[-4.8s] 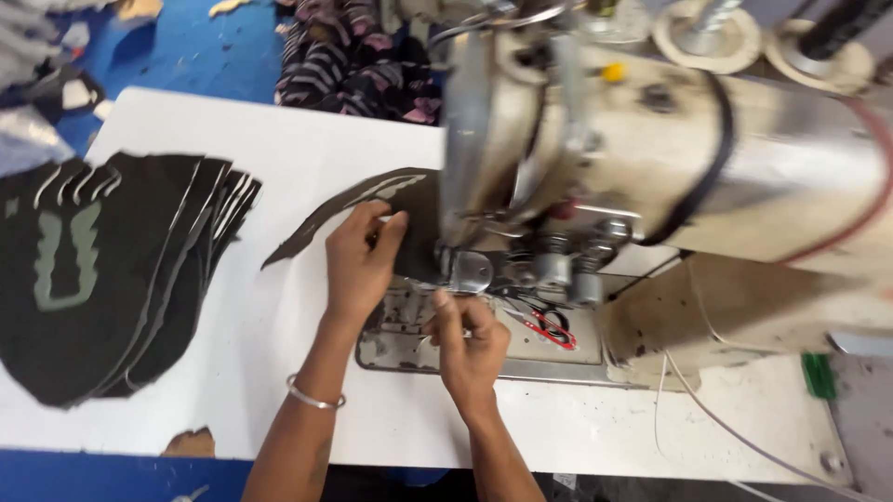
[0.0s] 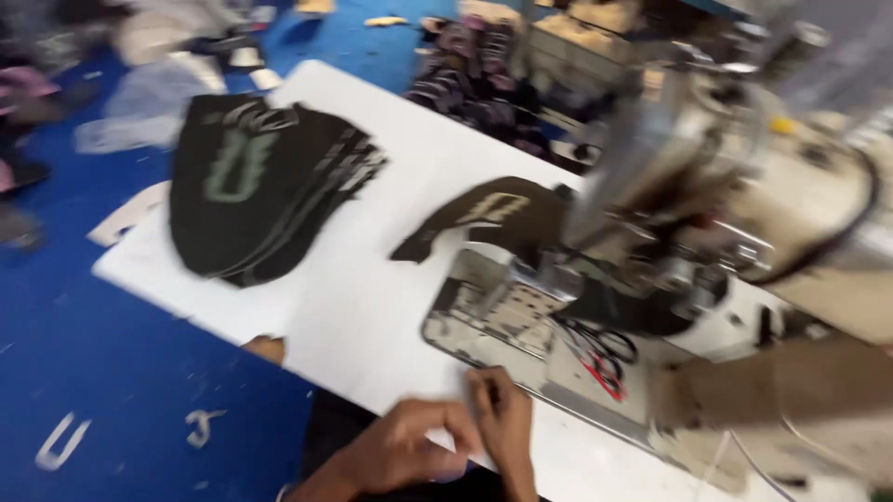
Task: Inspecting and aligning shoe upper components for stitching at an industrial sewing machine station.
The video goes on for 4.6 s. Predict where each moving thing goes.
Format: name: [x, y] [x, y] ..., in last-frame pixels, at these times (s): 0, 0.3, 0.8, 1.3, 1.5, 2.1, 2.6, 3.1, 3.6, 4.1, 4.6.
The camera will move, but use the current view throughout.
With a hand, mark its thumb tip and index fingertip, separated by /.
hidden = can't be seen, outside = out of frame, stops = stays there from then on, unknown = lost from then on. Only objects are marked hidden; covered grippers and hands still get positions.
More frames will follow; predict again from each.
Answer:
dark shoe upper with green trim: [500, 216] [500, 216] [500, 216] [500, 216] [500, 216] [500, 216] [500, 216] [500, 216] [479, 215] [536, 195] hidden
dark shoe upper with green trim: [240, 179] [240, 179] [250, 181] [275, 304] [375, 407] [391, 392] [381, 372] [400, 352] [397, 342] [398, 341] [413, 319]
left hand: [460, 464]/[465, 474] [267, 187]/[249, 179] [240, 183]/[172, 164] [238, 304]/[239, 255] [297, 432]/[293, 380] [332, 450]/[329, 388] [301, 437]/[303, 390] [329, 390]/[330, 381] [337, 379]/[330, 382] [341, 372]/[342, 360] [347, 354]/[349, 336]
right hand: [471, 377]/[472, 379] [475, 376]/[478, 384] [477, 373]/[478, 387] [480, 378]/[480, 388] [492, 375]/[456, 374] [504, 335]/[498, 379] [508, 332]/[489, 362] [497, 330]/[474, 350] [533, 251]/[526, 234] [592, 297]/[551, 323] [501, 317]/[487, 322]

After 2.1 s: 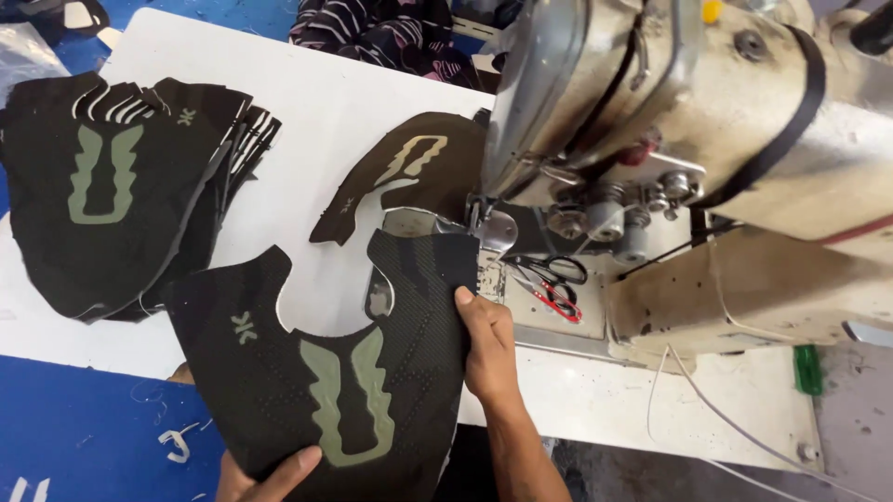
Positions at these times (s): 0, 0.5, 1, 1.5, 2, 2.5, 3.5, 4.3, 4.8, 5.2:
dark shoe upper with green trim: [416, 165] [416, 165] [416, 165] [415, 159] [476, 123] hidden hidden hidden hidden hidden
dark shoe upper with green trim: [346, 390] [328, 373] [342, 349] [343, 331] [347, 326] [349, 309] [396, 208] [385, 149] [296, 224] [346, 292]
left hand: [308, 448]/[290, 384] [270, 443]/[262, 394] [285, 392]/[286, 381] [292, 379]/[287, 381] [298, 366]/[298, 351] [296, 350]/[295, 328] [340, 227]/[342, 216] [352, 185]/[347, 183] [362, 297]/[355, 303] [428, 316]/[436, 338]
right hand: [464, 292]/[466, 338] [469, 289]/[453, 324] [456, 288]/[436, 314] [483, 188]/[473, 170] [553, 227]/[516, 262] [457, 275]/[443, 282] [460, 298]/[448, 321] [467, 269]/[452, 292] [470, 266]/[456, 288] [448, 275]/[440, 293]

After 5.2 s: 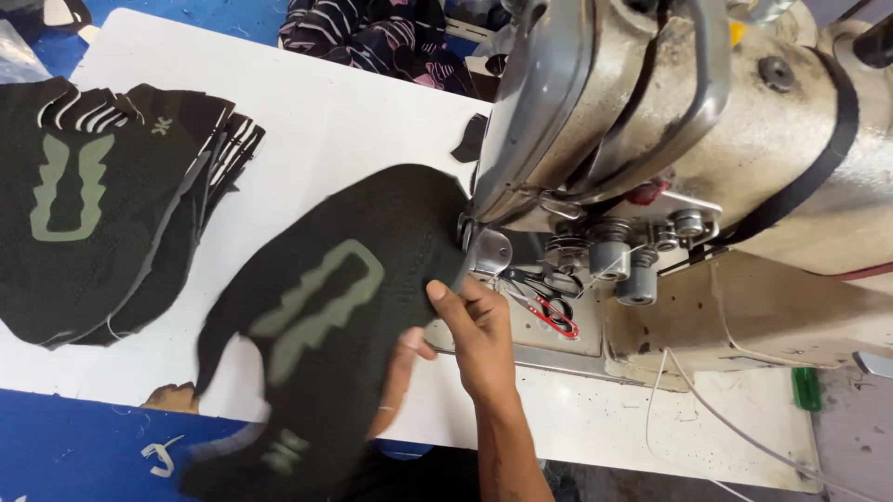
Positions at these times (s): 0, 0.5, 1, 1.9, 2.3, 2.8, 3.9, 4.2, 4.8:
dark shoe upper with green trim: [324, 310] [373, 286] [386, 234] [406, 187] [400, 180] [400, 180] [400, 180] [400, 180] [460, 106]
dark shoe upper with green trim: [73, 202] [73, 202] [73, 202] [73, 202] [73, 202] [116, 198] [299, 388] [309, 359] [311, 350]
left hand: [416, 329]/[425, 352] [321, 368]/[355, 374] [378, 323]/[375, 307] [415, 205]/[402, 200] [327, 167]/[327, 150] [85, 179]/outside [224, 428]/[183, 367] [233, 374]/[198, 321] [244, 365]/[215, 315]
right hand: [437, 286]/[428, 305] [459, 283]/[440, 296] [453, 290]/[431, 298] [463, 282]/[447, 296] [429, 348]/[426, 366] [429, 366]/[432, 373] [444, 313]/[436, 358] [442, 315]/[448, 361] [503, 225]/[495, 225]

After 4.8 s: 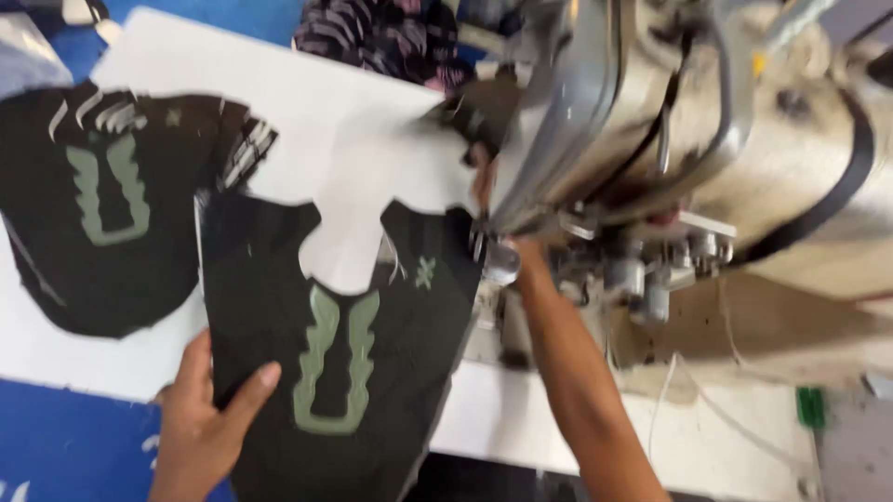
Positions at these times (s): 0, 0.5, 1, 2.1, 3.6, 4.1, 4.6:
dark shoe upper with green trim: [332, 356] [340, 364] [359, 311] [400, 182] [382, 325] [395, 272] [413, 252]
left hand: [269, 371]/[240, 321] [269, 379]/[235, 328] [287, 339]/[282, 315] [365, 205]/[328, 144] [414, 420]/[412, 386] [407, 363]/[364, 380] [429, 289]/[421, 291]
right hand: [518, 229]/[510, 229] [453, 339]/[436, 343] [455, 330]/[438, 333] [455, 309]/[431, 330] [468, 318]/[449, 315] [467, 344]/[437, 347] [474, 325]/[457, 345]

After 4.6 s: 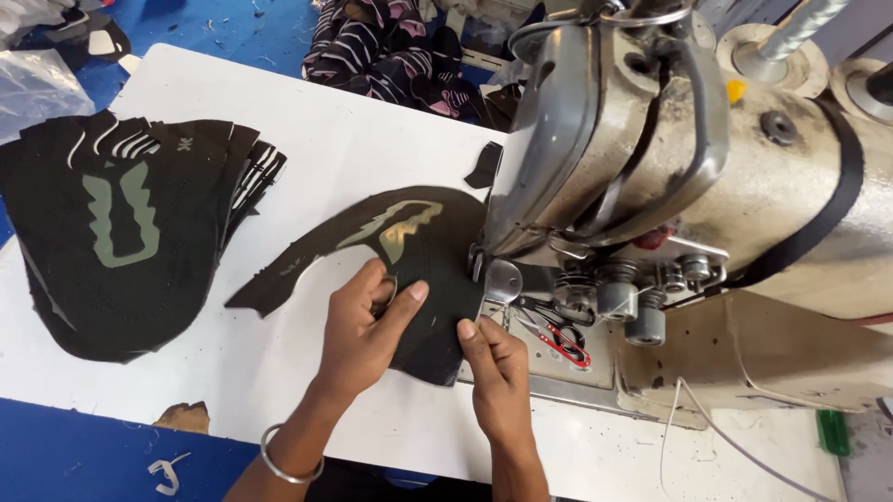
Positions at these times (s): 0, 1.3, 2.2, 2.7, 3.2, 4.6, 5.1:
dark shoe upper with green trim: [405, 251] [418, 219] stops
dark shoe upper with green trim: [120, 227] [138, 214] [157, 202] [139, 215] [268, 432] [328, 426] [333, 404]
left hand: [419, 287]/[412, 289] [130, 216]/[64, 225] [147, 202]/[91, 209] [122, 182]/[49, 140] [223, 501]/[233, 463] unknown
right hand: [463, 325]/[447, 344] [434, 387]/[432, 390] [434, 388]/[428, 385] [442, 392]/[442, 389] [433, 406]/[435, 403] [464, 324]/[447, 352] [453, 348]/[446, 387]

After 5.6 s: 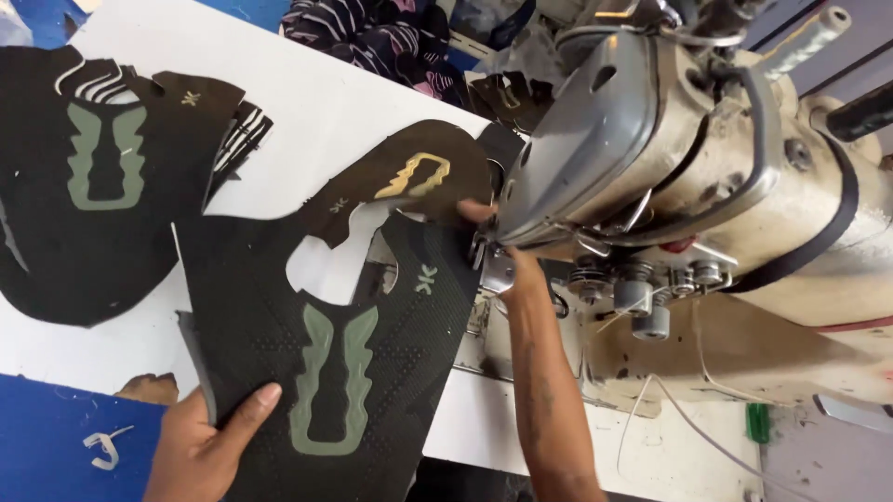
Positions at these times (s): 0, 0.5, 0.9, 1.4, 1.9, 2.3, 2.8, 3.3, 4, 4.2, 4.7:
dark shoe upper with green trim: [416, 174] [499, 138] hidden hidden hidden hidden hidden hidden hidden hidden hidden
dark shoe upper with green trim: [332, 370] [344, 371] [338, 342] [363, 284] [388, 224] [394, 189] [351, 191] [304, 324] [373, 292] [371, 272] [399, 262]
left hand: [269, 391]/[271, 389] [287, 385]/[290, 368] [295, 380]/[266, 354] [295, 309]/[266, 275] [346, 285]/[335, 232] [362, 233]/[344, 183] [340, 250]/[320, 211] [408, 391]/[406, 354] [378, 396]/[380, 383] [381, 370]/[378, 365] [398, 290]/[356, 314]
right hand: [484, 211]/[473, 213] [512, 317]/[460, 316] [444, 311]/[438, 324] [429, 356]/[406, 363] [439, 334]/[420, 355] [447, 309]/[436, 340] [453, 296]/[431, 317] [440, 307]/[422, 315] [440, 336]/[414, 343] [441, 336]/[415, 340] [446, 318]/[439, 352]

